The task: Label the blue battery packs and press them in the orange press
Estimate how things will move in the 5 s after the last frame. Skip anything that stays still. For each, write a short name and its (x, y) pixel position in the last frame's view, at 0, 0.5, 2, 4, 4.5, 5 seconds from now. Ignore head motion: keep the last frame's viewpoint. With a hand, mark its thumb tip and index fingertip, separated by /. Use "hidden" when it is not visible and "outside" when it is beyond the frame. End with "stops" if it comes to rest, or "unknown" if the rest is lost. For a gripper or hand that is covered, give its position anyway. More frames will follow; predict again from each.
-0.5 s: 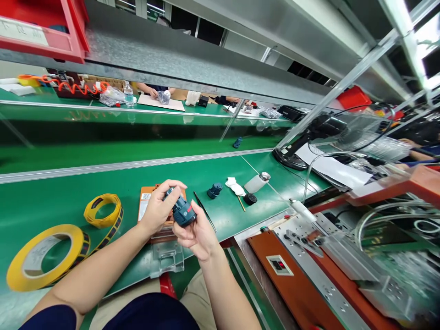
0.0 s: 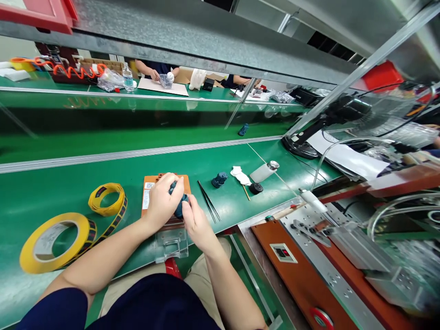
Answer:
blue battery pack: (179, 202) (209, 199) hidden hidden hidden hidden
left hand: (182, 179)/(181, 190) (213, 200)/(211, 193) unknown
right hand: (183, 201)/(177, 201) (205, 215)/(214, 194) unknown

